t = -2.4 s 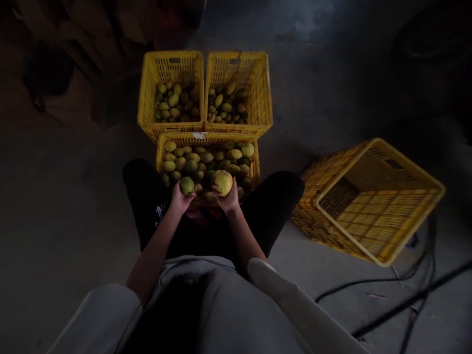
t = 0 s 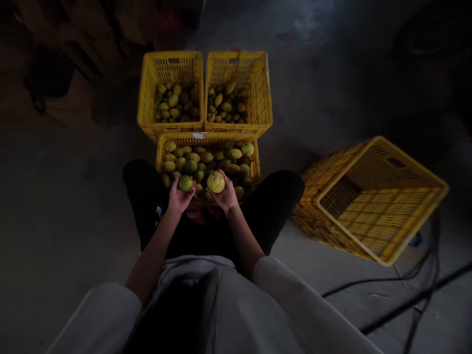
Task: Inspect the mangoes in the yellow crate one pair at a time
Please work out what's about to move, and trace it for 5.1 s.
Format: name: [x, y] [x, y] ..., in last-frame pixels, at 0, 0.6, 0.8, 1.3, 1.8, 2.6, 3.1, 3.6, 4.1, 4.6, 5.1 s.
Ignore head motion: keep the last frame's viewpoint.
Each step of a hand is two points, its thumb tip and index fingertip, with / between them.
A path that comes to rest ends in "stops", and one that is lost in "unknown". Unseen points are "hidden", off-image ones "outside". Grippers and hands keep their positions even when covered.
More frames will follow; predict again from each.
small green mango: [186, 183] [188, 185] [187, 186] [189, 187] [187, 186] [188, 187] [186, 188] [190, 192] [190, 192] [191, 185] [189, 186]
large pale yellow mango: [216, 182] [224, 182] [227, 183] [221, 181] [218, 182] [227, 178] [229, 179] [224, 178] [223, 180] [221, 180] [218, 181]
left hand: [177, 177]/[185, 175] [185, 180]/[186, 178] [182, 179]/[182, 177] [184, 178]/[188, 178] [178, 181]/[187, 179] [183, 179]/[185, 177] [182, 181]/[189, 180] [186, 184]/[191, 185] [187, 184]/[190, 185] [183, 181]/[191, 179] [186, 177]/[191, 178]
right hand: [224, 173]/[221, 172] [228, 175]/[227, 174] [231, 175]/[227, 171] [229, 173]/[222, 172] [226, 174]/[216, 174] [239, 171]/[226, 171] [242, 175]/[225, 174] [228, 173]/[220, 172] [227, 175]/[223, 171] [227, 173]/[219, 172] [223, 174]/[218, 173]

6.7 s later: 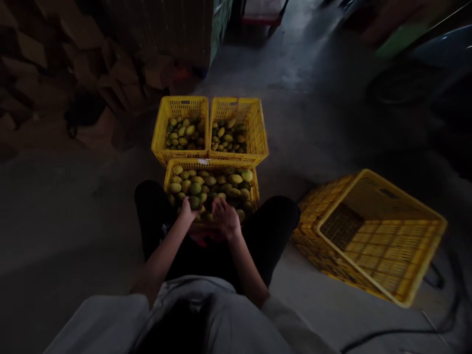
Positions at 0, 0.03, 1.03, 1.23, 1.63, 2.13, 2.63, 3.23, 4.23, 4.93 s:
left hand: [192, 184]/[195, 184] [192, 184]/[195, 184] [213, 213]/[207, 212] [206, 212]/[205, 210] [185, 188]/[187, 178] [188, 192]/[188, 178] [192, 182]/[193, 178] [188, 206]/[189, 186] [185, 190]/[186, 190] [192, 194]/[192, 189]
right hand: [223, 198]/[223, 195] [226, 207]/[226, 204] [227, 219]/[228, 218] [226, 218]/[226, 217] stops

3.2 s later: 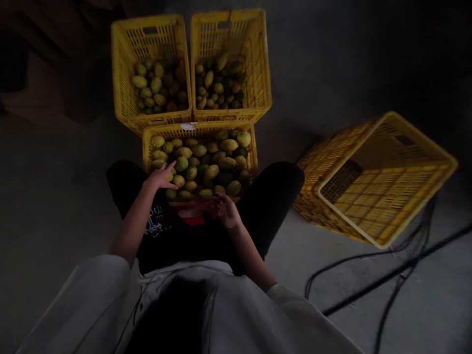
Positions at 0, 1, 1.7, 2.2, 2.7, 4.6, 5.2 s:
golden yellow mango: [160, 156] [160, 156] [159, 167] [183, 195] [192, 183] [184, 174] [183, 178]
yellow-green mango: [178, 181] [178, 181] [175, 178] [199, 186] [212, 179] [220, 176] [220, 179]
left hand: [175, 187]/[174, 162] [168, 170]/[171, 169] [176, 174]/[176, 168] [183, 182]/[182, 184] [183, 172]/[194, 177] [175, 172]/[178, 167] [173, 173]/[177, 168]
right hand: [216, 193]/[217, 194] [216, 195]/[217, 196] [216, 194]/[217, 196] [200, 188]/[201, 180] [219, 171]/[214, 172] [225, 172]/[221, 172] unknown

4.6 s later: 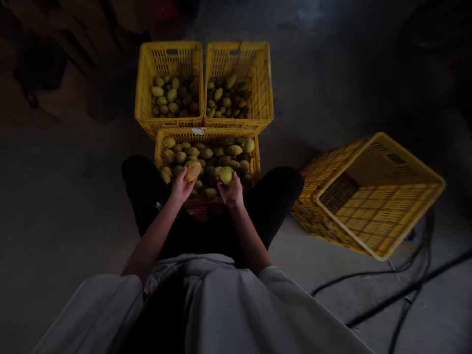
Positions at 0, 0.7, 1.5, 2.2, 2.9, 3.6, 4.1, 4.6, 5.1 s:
left hand: [186, 167]/[189, 163] [184, 167]/[189, 162] [184, 168]/[196, 167] [183, 170]/[195, 173] [190, 168]/[189, 167] unknown

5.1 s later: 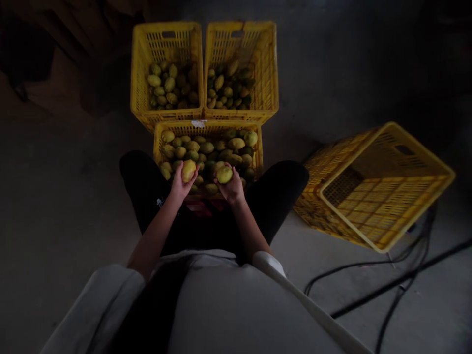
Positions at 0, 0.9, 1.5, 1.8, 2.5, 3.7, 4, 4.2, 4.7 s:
golden yellow mango: [188, 171] [189, 172] [189, 173] [188, 172] [179, 183] [176, 175] [178, 180] [176, 181] [181, 183]
yellow-green mango: [224, 174] [221, 173] [226, 173] [227, 174] [226, 174] [232, 168] [233, 172] [234, 173] [237, 173]
left hand: [183, 162]/[187, 160] [183, 163]/[187, 162] [185, 163]/[187, 163] [183, 164]/[187, 162] [174, 175]/[180, 172] [169, 172]/[173, 167] [172, 177]/[176, 172] [170, 178]/[175, 173] [175, 179]/[179, 175]
right hand: [231, 165]/[227, 164] [227, 167]/[225, 165] [234, 164]/[226, 167] [235, 166]/[229, 168] [233, 165]/[229, 167] [241, 162]/[233, 163] [241, 163]/[234, 165] [240, 164]/[233, 166] [244, 166]/[235, 169]

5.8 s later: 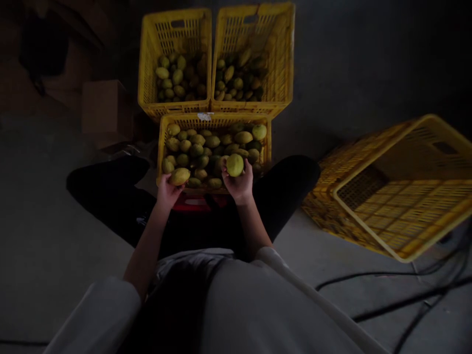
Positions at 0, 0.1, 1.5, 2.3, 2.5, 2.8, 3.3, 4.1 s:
yellow-green mango: [235, 165] [229, 163] [228, 165] [229, 165] [229, 164] [229, 163] [231, 162] [233, 155]

